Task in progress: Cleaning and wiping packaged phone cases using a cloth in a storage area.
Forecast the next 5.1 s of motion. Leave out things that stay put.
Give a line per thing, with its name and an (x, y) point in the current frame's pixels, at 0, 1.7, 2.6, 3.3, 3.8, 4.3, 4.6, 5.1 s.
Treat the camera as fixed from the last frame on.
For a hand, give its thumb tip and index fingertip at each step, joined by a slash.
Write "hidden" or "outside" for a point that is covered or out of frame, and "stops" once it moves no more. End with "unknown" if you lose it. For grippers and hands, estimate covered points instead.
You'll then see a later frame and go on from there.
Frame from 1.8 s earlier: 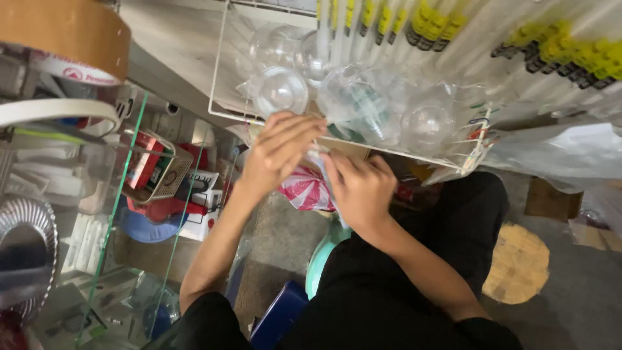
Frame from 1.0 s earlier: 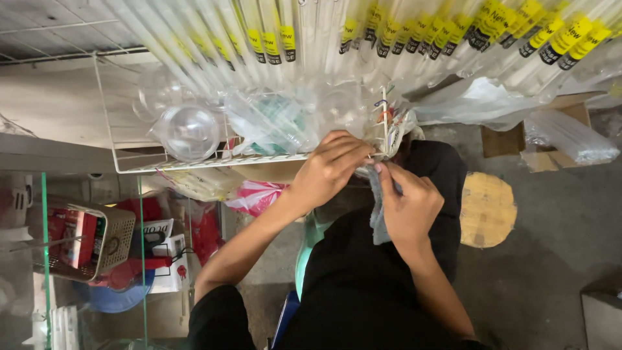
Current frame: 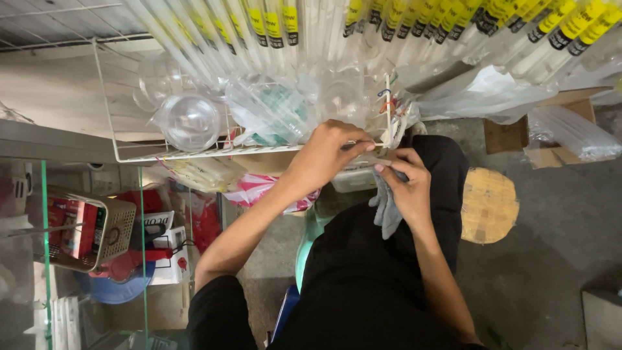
gray-blue cloth: (387, 206) (442, 201) (424, 226) (443, 243) (446, 234) (475, 284) (448, 289) (519, 276)
white phone case in clear packaging: (358, 177) (425, 203) (438, 177) (471, 211) (476, 195) (536, 227) (461, 222) (469, 222)
white phone case in clear packaging: hidden (466, 207) (486, 168) (570, 203) stops
left hand: (368, 149)/(368, 150) (403, 190)/(397, 193) (430, 193)/(422, 184) (535, 269)/(555, 268) outside (538, 262)/(536, 252) (462, 209)/(457, 212) (469, 193)/(476, 219)
right hand: (376, 166)/(378, 161) (443, 183)/(450, 184) (430, 202)/(432, 201) (461, 225)/(463, 225) (460, 214)/(464, 214) (493, 251)/(498, 245) (460, 250)/(460, 242) (584, 290)/(569, 274)

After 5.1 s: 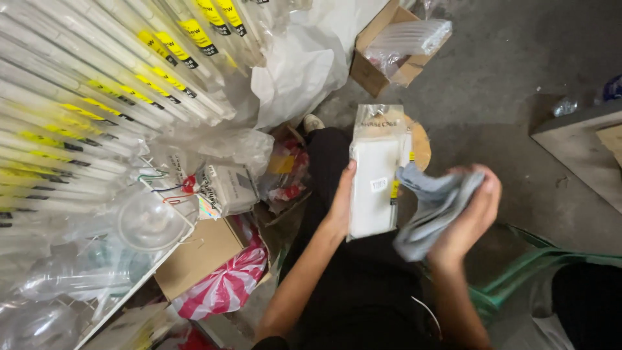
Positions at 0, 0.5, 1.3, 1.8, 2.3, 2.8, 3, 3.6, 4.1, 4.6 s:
gray-blue cloth: (435, 206) (400, 181) (377, 202) (402, 180) (397, 186) (393, 175) (388, 188) (387, 182) (430, 166) (456, 167)
white phone case in clear packaging: (375, 176) (392, 196) (384, 193) (387, 190) (391, 186) (388, 190) (382, 195) (388, 199) (410, 201) (419, 193)
left hand: (351, 157)/(381, 164) (370, 171)/(402, 184) (370, 171)/(401, 179) (369, 169)/(395, 180) (373, 164)/(398, 176) (377, 179)/(393, 179) (374, 166)/(397, 168) (383, 189)/(391, 192) (414, 180)/(431, 184) (416, 188)/(426, 193)
right hand: (487, 180)/(468, 169) (404, 159)/(424, 129) (376, 190)/(400, 175) (395, 187)/(397, 193) (393, 192)/(396, 198) (397, 182)/(397, 184) (392, 186)/(403, 181) (391, 163)/(399, 168) (446, 143)/(450, 153) (474, 139)/(478, 145)

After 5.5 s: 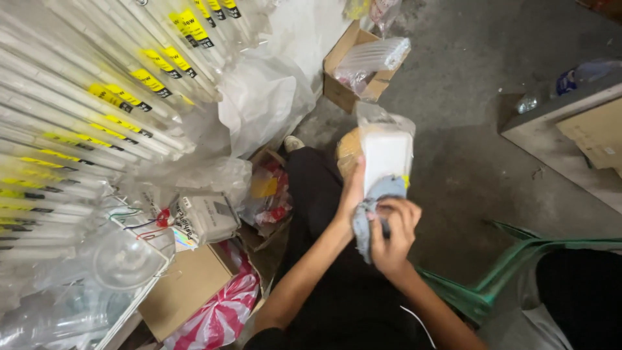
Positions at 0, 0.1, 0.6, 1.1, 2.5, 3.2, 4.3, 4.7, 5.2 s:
gray-blue cloth: (375, 209) (394, 191) (406, 196) (407, 199) (393, 167) (398, 179) (415, 163) (397, 189) (411, 171)
white phone case in clear packaging: (384, 165) (390, 177) (393, 175) (392, 177) (377, 208) (380, 203) (398, 211) (388, 200) (382, 222)
left hand: (367, 159)/(375, 160) (377, 176)/(382, 174) (393, 180)/(391, 174) (386, 175)/(385, 169) (368, 167)/(386, 166) (358, 160)/(396, 159) (392, 153)/(414, 147) (406, 172)/(406, 161) (419, 177)/(429, 183)
right hand: (372, 206)/(376, 209) (395, 184)/(399, 187) (422, 175)/(425, 172) (420, 179)/(422, 184) (402, 170)/(400, 134) (396, 193)/(398, 157) (420, 173)/(408, 140) (402, 181)/(404, 151) (417, 172)/(410, 147)

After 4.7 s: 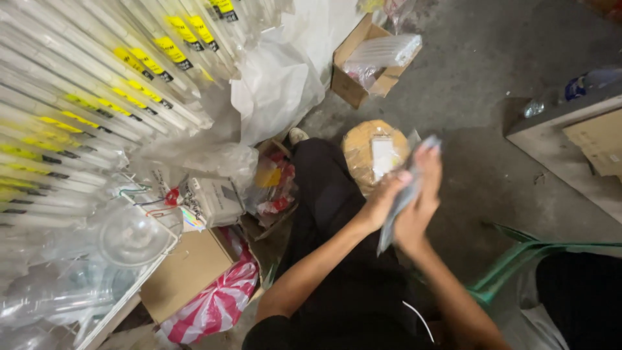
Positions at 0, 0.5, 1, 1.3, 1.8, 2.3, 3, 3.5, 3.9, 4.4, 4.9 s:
gray-blue cloth: (408, 190) (423, 174) (434, 189) (401, 197) (409, 198) (427, 221) (407, 182) (401, 174) (407, 178) (407, 193) (431, 179)
white phone case in clear packaging: (397, 202) (390, 222) (418, 188) (381, 173) (385, 177) (380, 180) (379, 218) (374, 216) (369, 219) (376, 226) (399, 234)
left hand: (417, 175)/(415, 166) (430, 180)/(438, 187) (439, 221)/(431, 154) (407, 176)/(398, 143) (397, 195)/(392, 168) (356, 142)/(346, 141) (388, 171)/(400, 179) (372, 175)/(390, 178) (375, 181)/(395, 146) (387, 182)/(403, 181) (402, 197)/(414, 156)
right hand: (415, 182)/(418, 153) (429, 175)/(422, 151) (408, 197)/(407, 170) (414, 193)/(411, 164) (423, 178)/(403, 172) (452, 195)/(426, 192) (413, 185)/(416, 150) (406, 169)/(412, 136) (415, 167)/(415, 131) (408, 202)/(399, 165) (426, 193)/(425, 153)

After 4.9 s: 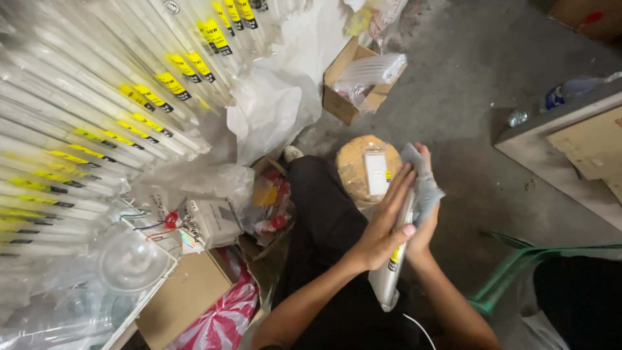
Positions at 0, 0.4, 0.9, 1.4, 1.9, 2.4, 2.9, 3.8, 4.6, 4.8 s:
gray-blue cloth: (425, 187) (405, 199) (399, 199) (413, 200) (400, 213) (394, 181) (374, 230) (404, 202) (391, 194) (399, 194)
white phone case in clear packaging: (397, 243) (392, 228) (387, 223) (397, 222) (389, 225) (376, 218) (384, 216) (408, 158) (385, 152) (386, 168)
left hand: (397, 207)/(406, 165) (381, 202)/(391, 203) (377, 200)/(400, 166) (404, 180)/(427, 177) (394, 202)/(412, 186) (373, 202)/(383, 195) (385, 202)/(393, 193) (399, 187)/(400, 163) (386, 154)/(370, 145) (385, 164)/(374, 161)
right hand: (420, 201)/(417, 161) (404, 204)/(400, 162) (411, 184)/(405, 174) (424, 196)/(431, 167) (406, 211)/(405, 180) (383, 206)/(371, 183) (378, 229)/(372, 200) (421, 180)/(413, 174) (376, 194)/(403, 164) (387, 185)/(403, 172)

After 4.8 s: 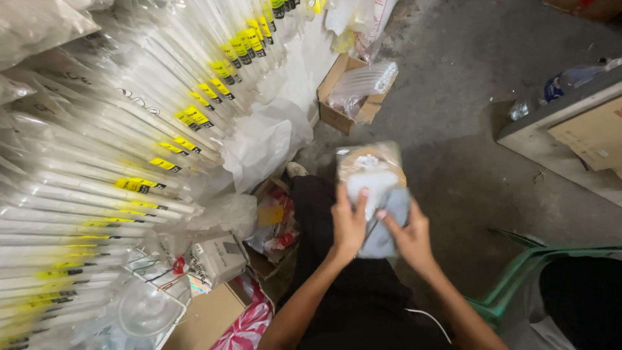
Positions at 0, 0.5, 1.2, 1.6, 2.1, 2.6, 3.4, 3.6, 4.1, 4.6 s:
gray-blue cloth: (387, 222) (390, 234) (394, 228) (394, 218) (416, 213) (415, 208) (366, 267) (398, 218) (410, 189) (389, 225)
white phone case in clear packaging: (370, 197) (373, 192) (380, 200) (383, 204) (385, 221) (386, 226) (371, 207) (387, 215) (401, 231) (389, 216)
left hand: (369, 194)/(359, 190) (368, 181)/(358, 181) (378, 195)/(363, 189) (384, 205)/(367, 201) (388, 215)/(373, 209) (392, 219)/(377, 210) (364, 195)/(364, 179) (381, 201)/(385, 179) (385, 199)/(413, 208) (363, 187)/(389, 188)
right hand: (374, 214)/(388, 199) (374, 229)/(384, 217) (381, 217)/(392, 207) (387, 203)/(394, 202) (404, 201)/(412, 200) (406, 187)/(417, 191) (360, 250)/(374, 204) (390, 204)/(386, 197) (407, 182)/(421, 153) (379, 216)/(381, 191)

